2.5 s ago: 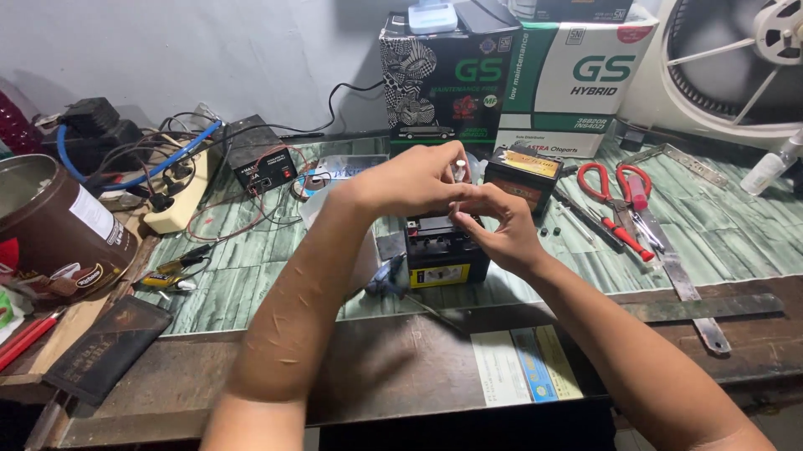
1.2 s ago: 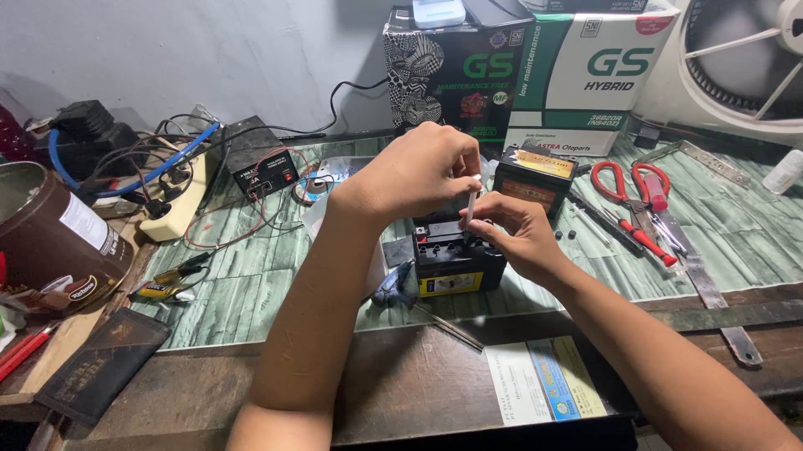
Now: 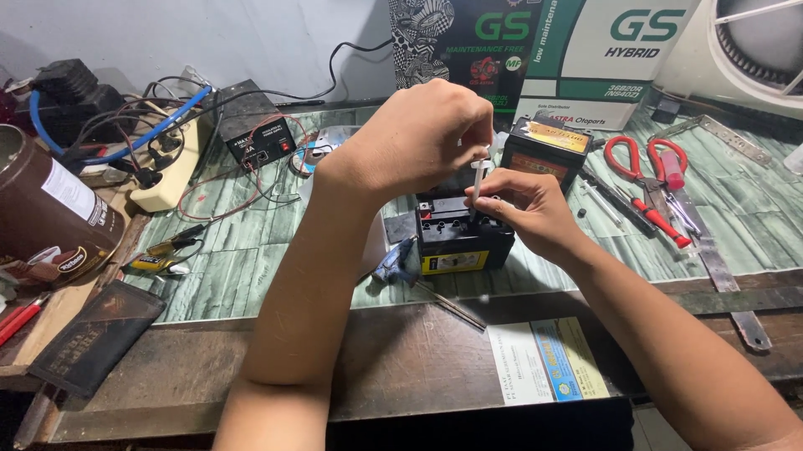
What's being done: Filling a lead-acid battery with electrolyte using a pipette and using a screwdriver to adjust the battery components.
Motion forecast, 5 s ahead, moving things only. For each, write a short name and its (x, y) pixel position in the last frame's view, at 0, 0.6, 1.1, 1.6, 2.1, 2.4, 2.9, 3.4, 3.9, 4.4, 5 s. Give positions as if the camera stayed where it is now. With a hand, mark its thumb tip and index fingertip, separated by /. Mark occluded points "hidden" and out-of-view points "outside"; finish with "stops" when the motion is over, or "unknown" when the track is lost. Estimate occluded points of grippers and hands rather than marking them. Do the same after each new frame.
thin clear plastic syringe: (478, 184) (478, 182) (480, 181) (481, 177) (483, 172) stops
left hand: (480, 146)/(469, 151) (479, 147)/(478, 145) (481, 142)/(478, 138) (489, 135)/(479, 125) (493, 131)/(481, 119) (493, 128)/(483, 118) (497, 122)/(486, 115) (501, 120)/(491, 110) (502, 119)/(495, 111) stops

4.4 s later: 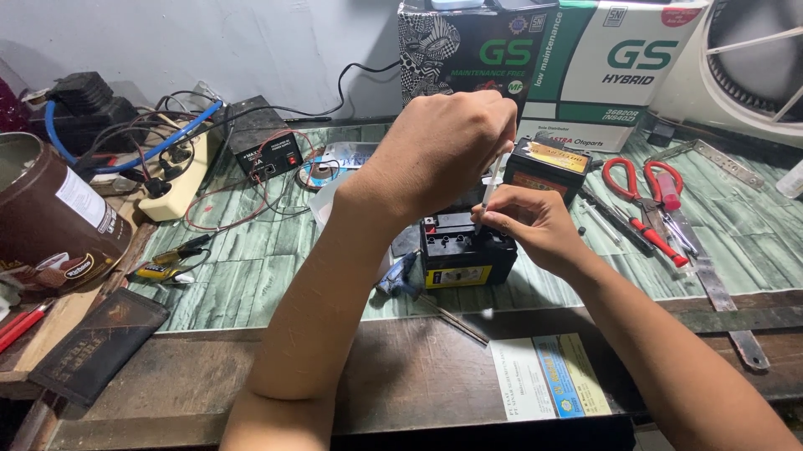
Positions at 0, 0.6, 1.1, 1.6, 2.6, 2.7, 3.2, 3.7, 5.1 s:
thin clear plastic syringe: (492, 185) (492, 185) (491, 185) (493, 182) (492, 181) (492, 180) (491, 180) (506, 156) (347, 106)
left hand: (507, 141)/(502, 130) (504, 143)/(502, 128) (505, 136)/(501, 126) (503, 129)/(497, 120) (500, 119)/(492, 117) (501, 120)/(493, 118) (503, 117)/(496, 114) (505, 180)/(525, 102) (356, 86)/(344, 6)
right hand: (477, 217)/(477, 218) (479, 217)/(477, 218) (478, 217)/(477, 219) (480, 218)/(476, 218) (479, 219)/(476, 217) (480, 218)/(476, 216) (479, 218)/(477, 217) (483, 205)/(485, 201) (495, 211)/(491, 196)

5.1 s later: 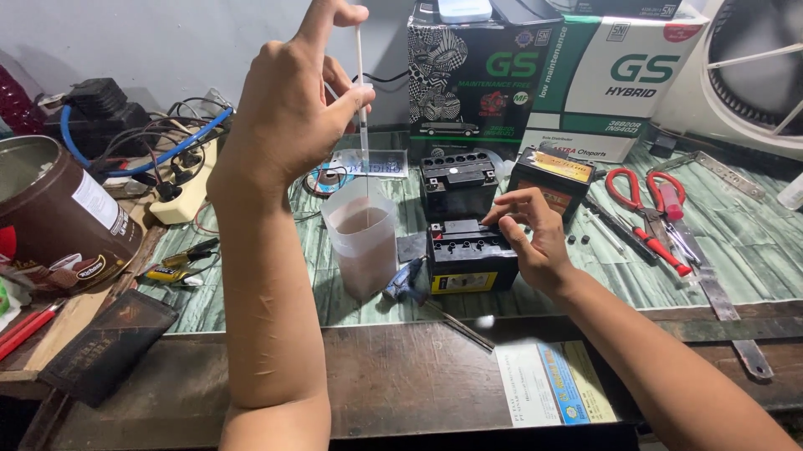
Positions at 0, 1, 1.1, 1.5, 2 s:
thin clear plastic syringe: (363, 115) (366, 136) (365, 133) (420, 84) (513, 146)
left hand: (371, 96)/(363, 21) (372, 109)/(375, 92) (374, 102)/(377, 87) (427, 40)/(420, 4) (517, 153)/(523, 94)
right hand: (503, 218)/(498, 204) (502, 219)/(496, 206) (502, 218)/(495, 205) (516, 208)/(514, 195) (496, 184)/(525, 150)

